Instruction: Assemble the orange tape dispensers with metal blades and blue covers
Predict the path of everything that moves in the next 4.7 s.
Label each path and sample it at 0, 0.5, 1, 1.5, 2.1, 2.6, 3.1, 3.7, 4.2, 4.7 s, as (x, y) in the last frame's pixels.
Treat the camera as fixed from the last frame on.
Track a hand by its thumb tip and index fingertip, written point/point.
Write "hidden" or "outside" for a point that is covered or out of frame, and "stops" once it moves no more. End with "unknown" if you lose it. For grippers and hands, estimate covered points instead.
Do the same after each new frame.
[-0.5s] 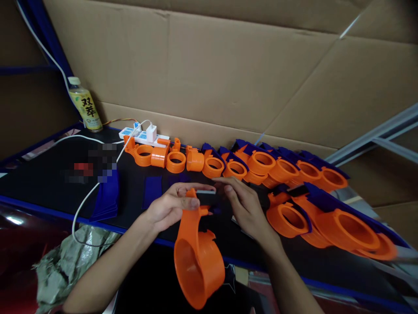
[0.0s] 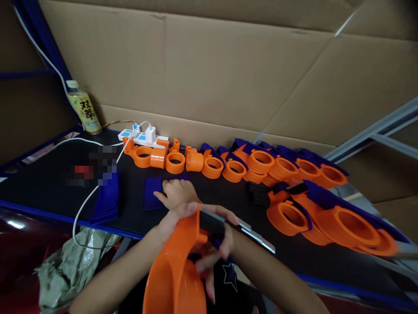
orange tape dispenser: (180, 266) (184, 231) (191, 218) (205, 198) (207, 196) (208, 198) (212, 200) (208, 207) (209, 211) (212, 192)
blue plastic cover: (168, 189) (186, 185) (207, 181) (214, 187) (213, 183) (214, 187) (222, 190) (229, 216) (228, 223) (207, 175)
small blue side cap: (191, 185) (171, 163) (177, 169) (182, 175) (184, 177) (188, 181) (193, 185) (202, 224) (200, 230) (189, 173)
left hand: (198, 197)/(224, 206) (167, 172)/(193, 178) (189, 174)/(195, 173) (187, 173)/(186, 159) (187, 178)/(183, 162) (194, 182)/(186, 164) (198, 187)/(190, 166) (221, 238)/(204, 181) (218, 243)/(210, 186) (194, 176)/(180, 163)

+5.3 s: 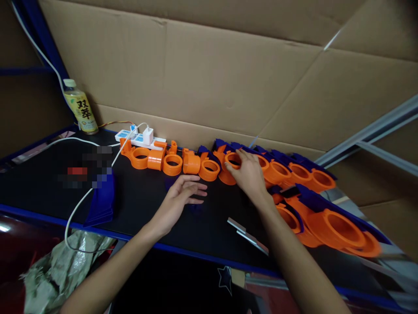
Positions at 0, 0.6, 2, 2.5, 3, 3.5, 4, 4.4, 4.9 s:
orange tape dispenser: (191, 162) (191, 162) (195, 213) (198, 244) (198, 250) (198, 244) (175, 206) (178, 213) (180, 216)
serrated metal blade: (236, 225) (236, 225) (236, 224) (230, 212) (223, 216) (217, 201) (188, 168) (193, 174) (196, 176)
left hand: (198, 181)/(201, 179) (204, 186)/(206, 189) (193, 177)/(191, 173) (217, 210)/(216, 203) (222, 220)/(221, 213) (215, 206)/(215, 200) (179, 169)/(177, 170) (186, 177)/(183, 177) (189, 180)/(186, 177)
right hand: (228, 161)/(236, 149) (209, 163)/(212, 149) (235, 222)/(232, 219) (235, 214)/(233, 217) (230, 220)/(229, 224) (228, 208)/(222, 198) (198, 218)/(192, 205) (213, 205)/(208, 202) (248, 205)/(249, 194)

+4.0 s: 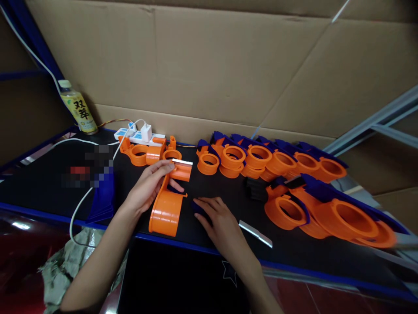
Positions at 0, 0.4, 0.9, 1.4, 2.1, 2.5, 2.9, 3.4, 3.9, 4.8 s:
orange tape dispenser: (170, 201) (174, 207) (175, 211) (179, 213) (193, 229) (191, 224) (191, 222) (189, 222) (174, 208) (188, 225)
serrated metal blade: (183, 162) (189, 168) (192, 170) (195, 173) (208, 184) (203, 181) (198, 178) (198, 178) (182, 165) (194, 177)
black plastic roller: hidden (253, 186) (250, 189) (252, 188) (210, 191) (203, 187) (199, 184) (198, 184) (178, 171) (194, 183)
small blue side cap: hidden (210, 201) (209, 202) (209, 202) hidden hidden hidden hidden (206, 204) (208, 188)
left hand: (175, 164)/(174, 165) (183, 172)/(181, 171) (185, 174)/(183, 172) (189, 175)/(188, 174) (206, 190)/(206, 185) (199, 185)/(203, 182) (199, 184)/(197, 176) (200, 182)/(197, 178) (178, 163)/(186, 170) (198, 185)/(196, 178)
right hand: (198, 212)/(192, 199) (213, 199)/(208, 195) (250, 197)/(251, 186) (256, 209)/(244, 190) (218, 197)/(211, 192) (217, 198)/(210, 191) (213, 205)/(208, 196) (212, 205)/(205, 195) (212, 207)/(201, 199) (203, 198)/(208, 181)

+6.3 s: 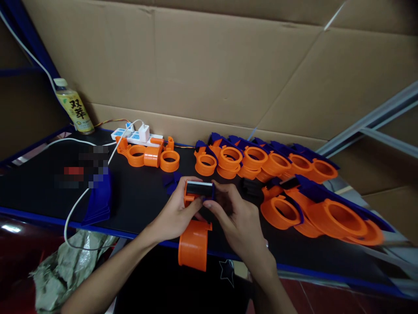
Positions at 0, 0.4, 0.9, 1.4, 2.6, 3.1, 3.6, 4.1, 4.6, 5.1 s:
orange tape dispenser: (195, 232) (210, 239) (183, 217) (180, 215) (155, 266) (129, 247) hidden hidden hidden (181, 200)
blue plastic cover: (99, 200) (99, 200) (99, 200) (99, 200) (94, 197) (116, 193) (147, 187) (192, 179) (195, 181) (206, 210)
blue plastic cover: hidden hidden hidden hidden (100, 212) (107, 203) (122, 187) stops
serrated metal blade: (199, 183) (209, 185) hidden hidden (207, 220) (195, 181) (182, 168) (181, 176) (180, 185) (179, 194)
black plastic roller: (199, 189) (211, 192) hidden hidden hidden hidden hidden hidden hidden hidden
small blue side cap: (213, 192) (220, 190) (188, 177) hidden (165, 207) (159, 195) (154, 183) (149, 173) (156, 177) (171, 219)
left hand: (206, 195)/(202, 183) (206, 208)/(211, 176) (196, 191)/(191, 168) (193, 178)/(194, 174) (179, 204)/(224, 210) (172, 173)/(205, 179) (164, 162)/(199, 171) (174, 166)/(173, 160) (180, 173)/(174, 163) (211, 228)/(189, 175)
right hand: (205, 199)/(209, 184) (223, 196)/(213, 181) (195, 216)/(199, 184) (195, 213)/(189, 191) (83, 196)/(105, 183) unknown

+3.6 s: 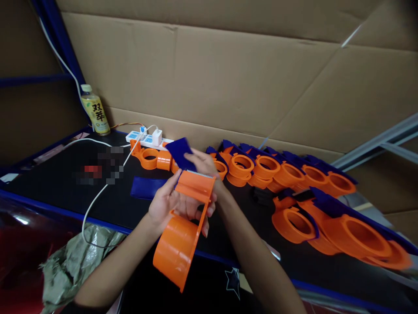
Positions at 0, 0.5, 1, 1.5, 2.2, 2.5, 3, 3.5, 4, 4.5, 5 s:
orange tape dispenser: hidden (216, 199) (219, 204) (216, 205) hidden (223, 187) (201, 158) (201, 155) (199, 160) (194, 166) (194, 166)
orange tape dispenser: (178, 164) (178, 164) (178, 164) (178, 164) (178, 164) (178, 164) (178, 164) (178, 164) (178, 164) (180, 158) (179, 147)
blue plastic cover: (166, 191) (217, 186) (220, 188) (233, 216) (221, 188) (219, 167) (204, 148) (206, 146) (202, 150) (200, 153) (200, 153)
serrated metal blade: (199, 174) (199, 182) (198, 190) (197, 199) hidden hidden hidden hidden hidden hidden hidden
small blue side cap: (195, 188) (190, 179) (195, 183) (210, 221) (196, 183) (201, 159) (194, 143) (197, 141) (194, 147) stops
left hand: (183, 168)/(216, 178) (192, 172)/(190, 166) (198, 179)/(190, 168) (230, 235)/(207, 181) (203, 182)/(187, 169) (192, 170)/(187, 164) (195, 175)/(199, 173) (189, 173)/(194, 171) (191, 173)/(197, 174) (186, 171)/(192, 170) (174, 166)/(175, 164)

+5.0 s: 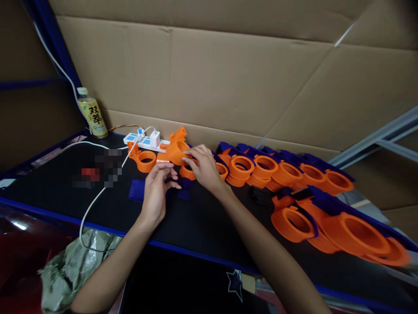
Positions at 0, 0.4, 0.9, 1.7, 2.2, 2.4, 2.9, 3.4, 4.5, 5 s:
orange tape dispenser: (240, 165) (240, 165) (240, 165) (240, 165) (240, 165) (240, 165) (233, 175) (237, 161) (241, 172) (241, 172)
orange tape dispenser: (188, 170) (188, 170) (194, 167) (199, 166) stops
orange tape dispenser: (175, 148) (181, 177) (179, 177) (191, 183) (194, 187) (196, 189) (201, 190) (196, 190) (201, 190) (203, 191)
orange tape dispenser: (219, 168) (219, 168) (219, 168) (219, 168) (216, 165) (213, 167) (213, 167) (213, 167) (206, 166) (202, 160)
blue plastic cover: (244, 151) (244, 151) (244, 151) (244, 151) (244, 151) (244, 151) (234, 163) (242, 148) (243, 163) (243, 163)
small blue side cap: (225, 147) (225, 147) (225, 147) (225, 147) (225, 147) (225, 147) (220, 155) (227, 141) hidden hidden
left hand: (171, 167)/(173, 165) (159, 156)/(171, 155) (161, 161)/(168, 161) (167, 160)/(173, 161) (170, 162)/(177, 161) (173, 163)/(178, 161) (177, 165)/(181, 164) stops
right hand: (185, 156)/(182, 154) (185, 198)/(177, 193) (195, 174)/(190, 166) (194, 179)/(189, 166) (199, 179)/(198, 166) (209, 192)/(203, 183) (236, 175)/(243, 162) (248, 156)/(247, 150) (213, 161)/(215, 156) (204, 155)/(207, 155)

